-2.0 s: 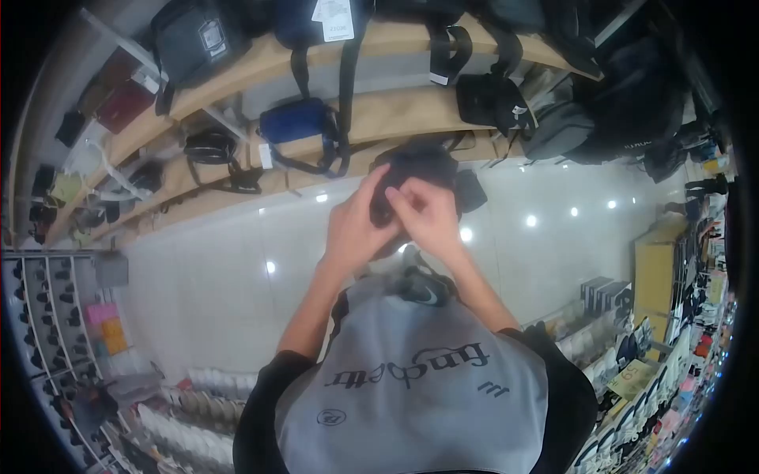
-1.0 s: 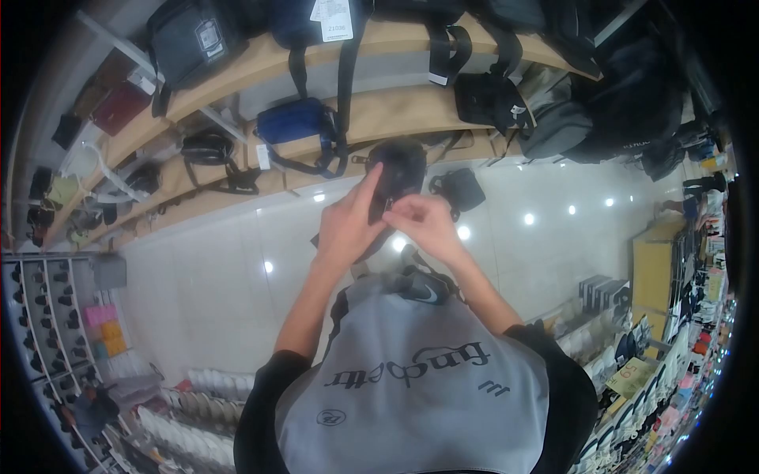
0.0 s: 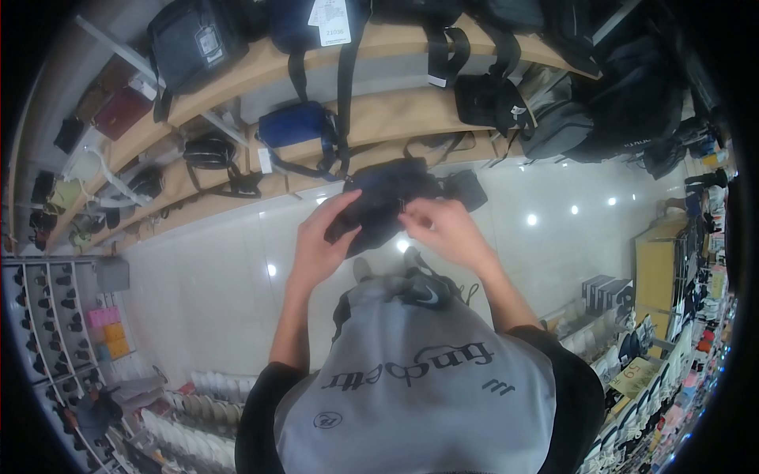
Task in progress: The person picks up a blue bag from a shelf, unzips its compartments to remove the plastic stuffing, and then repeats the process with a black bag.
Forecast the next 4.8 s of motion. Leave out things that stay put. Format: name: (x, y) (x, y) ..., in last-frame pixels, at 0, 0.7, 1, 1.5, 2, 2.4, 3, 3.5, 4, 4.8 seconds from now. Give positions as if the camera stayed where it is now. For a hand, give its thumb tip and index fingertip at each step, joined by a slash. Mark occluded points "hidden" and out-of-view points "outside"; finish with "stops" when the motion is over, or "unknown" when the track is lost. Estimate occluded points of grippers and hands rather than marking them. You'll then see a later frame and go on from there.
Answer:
dark navy shoulder bag: (382, 201) (365, 198) (373, 208) (375, 209) (376, 210) (379, 211) (375, 196) (397, 204) (391, 205) (380, 213)
left hand: (358, 231)/(357, 193) (333, 220)/(310, 185) (340, 221)/(316, 182) (339, 220)/(317, 179) (338, 222)/(311, 181) (341, 228)/(318, 184) (305, 175)/(292, 174) (364, 186)/(366, 153) (360, 171)/(356, 163) (343, 173)/(346, 159)
right hand: (406, 219)/(415, 219) (419, 199)/(433, 169) (407, 199)/(421, 156) (413, 214)/(420, 179) (422, 216)/(445, 161) (427, 214)/(442, 194) (447, 254)/(454, 245) (425, 264)/(429, 253) (426, 256)/(431, 193) (418, 268)/(401, 257)

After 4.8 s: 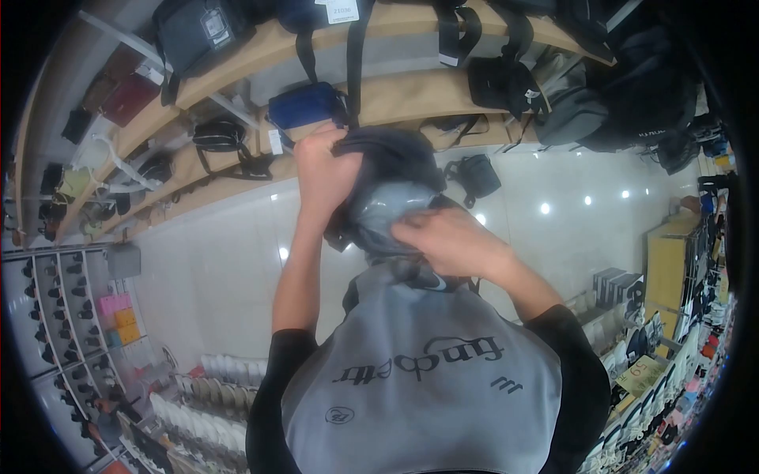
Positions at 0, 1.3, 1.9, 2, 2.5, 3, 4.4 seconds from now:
dark navy shoulder bag: (389, 190) (389, 179) (423, 179) (426, 180) (429, 186) (399, 201) (365, 191)
left hand: (352, 149)/(354, 135) (338, 158)/(343, 159) (348, 184)/(347, 156) (351, 180)/(351, 161) (343, 174)/(346, 190) (413, 168)/(405, 178) (320, 119)/(313, 125)
right hand: (428, 247)/(411, 236) (437, 209)/(461, 161) (495, 180)/(513, 179) (499, 178)/(516, 179) (473, 215)/(503, 202) (417, 219)/(438, 207) (427, 239)/(427, 219)

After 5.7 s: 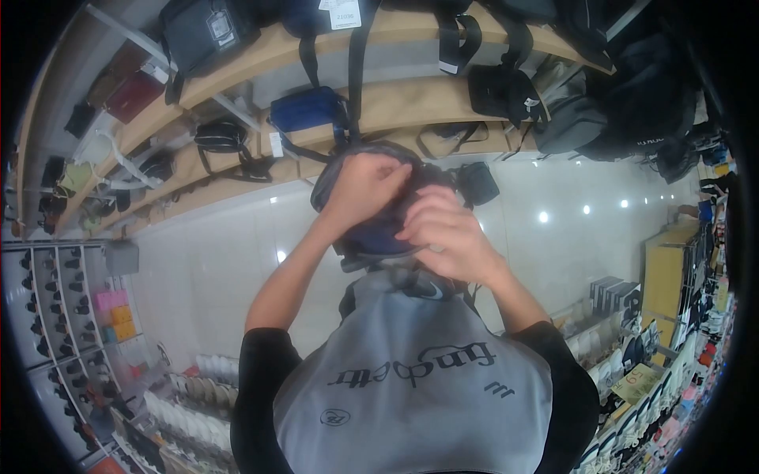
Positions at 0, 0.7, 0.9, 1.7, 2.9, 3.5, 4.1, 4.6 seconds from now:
dark navy shoulder bag: (382, 213) (396, 187) (388, 192) (401, 195) (384, 195) (408, 189) (392, 196) (389, 189)
left hand: (406, 171)/(398, 178) (386, 173)/(383, 169) (349, 178)/(342, 180) (363, 156)/(357, 149) (360, 153)/(357, 144) (370, 169)/(374, 170) (381, 175)/(379, 166) (327, 166)/(327, 159)
right hand: (420, 248)/(416, 243) (407, 161)/(409, 146) (434, 149)/(436, 147) (462, 165)/(466, 126) (426, 227)/(405, 207) (436, 222)/(420, 190) (389, 186)/(396, 177) (431, 169)/(438, 176)

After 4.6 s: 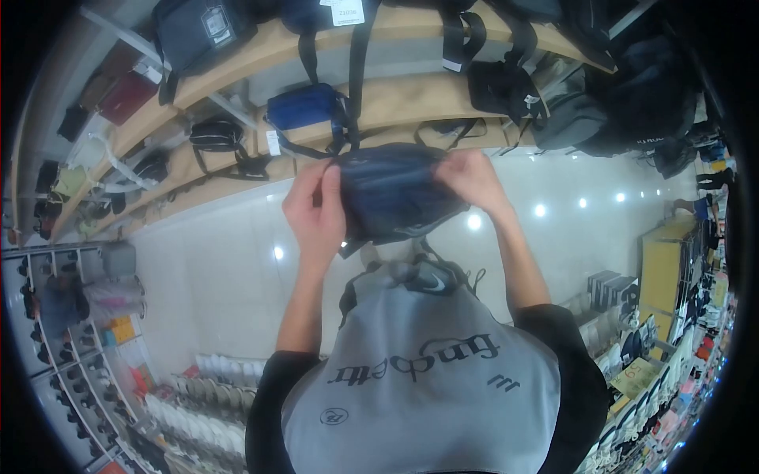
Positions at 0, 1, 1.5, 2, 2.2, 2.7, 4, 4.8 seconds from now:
dark navy shoulder bag: (395, 192) (371, 210) (377, 209) (413, 204) (414, 210) (397, 194) (406, 161) (389, 190)
left hand: (332, 170)/(331, 163) (284, 168)/(297, 170) (312, 169)/(316, 168) (417, 192)/(421, 175) (411, 186)/(415, 172) (339, 163)/(346, 157) (422, 206)/(433, 193) (358, 173)/(358, 176)
right hand: (436, 170)/(443, 177) (446, 184)/(447, 175) (447, 187)/(450, 165) (430, 177)/(439, 166) (436, 187)/(438, 156) (434, 197)/(438, 177) (455, 142)/(446, 135) (412, 190)/(420, 181)

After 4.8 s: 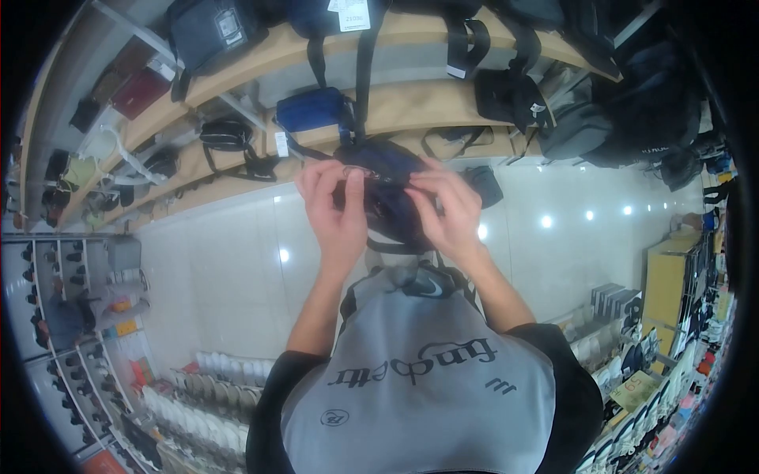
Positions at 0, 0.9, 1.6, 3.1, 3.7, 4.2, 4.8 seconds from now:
dark navy shoulder bag: (387, 190) (407, 162) (411, 179) (417, 107) stops
left hand: (358, 173)/(358, 175) (355, 208)/(355, 193) (381, 216)/(377, 197) (336, 256)/(338, 259) (342, 262)/(343, 265) stops
right hand: (410, 191)/(418, 182) (483, 144)/(481, 141) (429, 198)/(456, 183) (412, 102)/(420, 117) (431, 123)/(440, 140) (429, 132)/(428, 141) (421, 117)/(421, 123)

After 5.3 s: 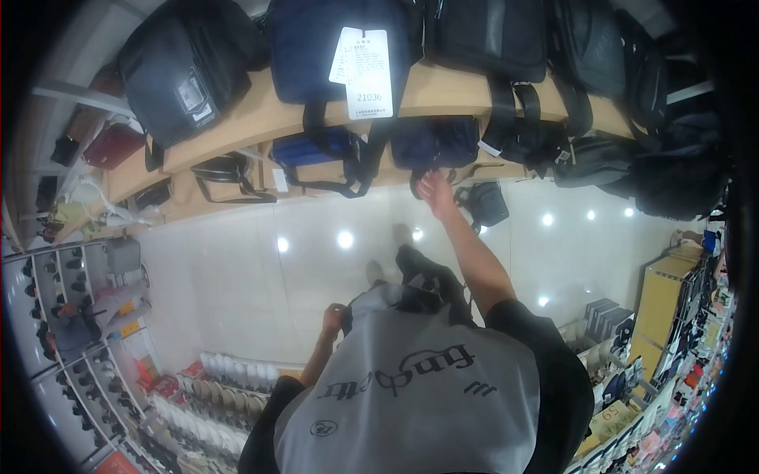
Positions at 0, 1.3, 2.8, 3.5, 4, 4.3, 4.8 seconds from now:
small bright blue bag: (308, 147) (308, 147) (246, 206) (194, 239) (181, 246) (180, 262) (181, 276)
left hand: (345, 304)/(347, 306) (251, 315)/(254, 315) (204, 236)/(208, 232) (187, 251)/(197, 244) (177, 270)/(179, 259) (179, 276)/(175, 262) (166, 280)/(165, 271)
right hand: (430, 172)/(426, 173) (347, 270)/(346, 265) (257, 215)/(251, 209) (183, 269)/(186, 267) (180, 290)/(186, 288) (178, 296)/(184, 289) (196, 287)/(208, 283)

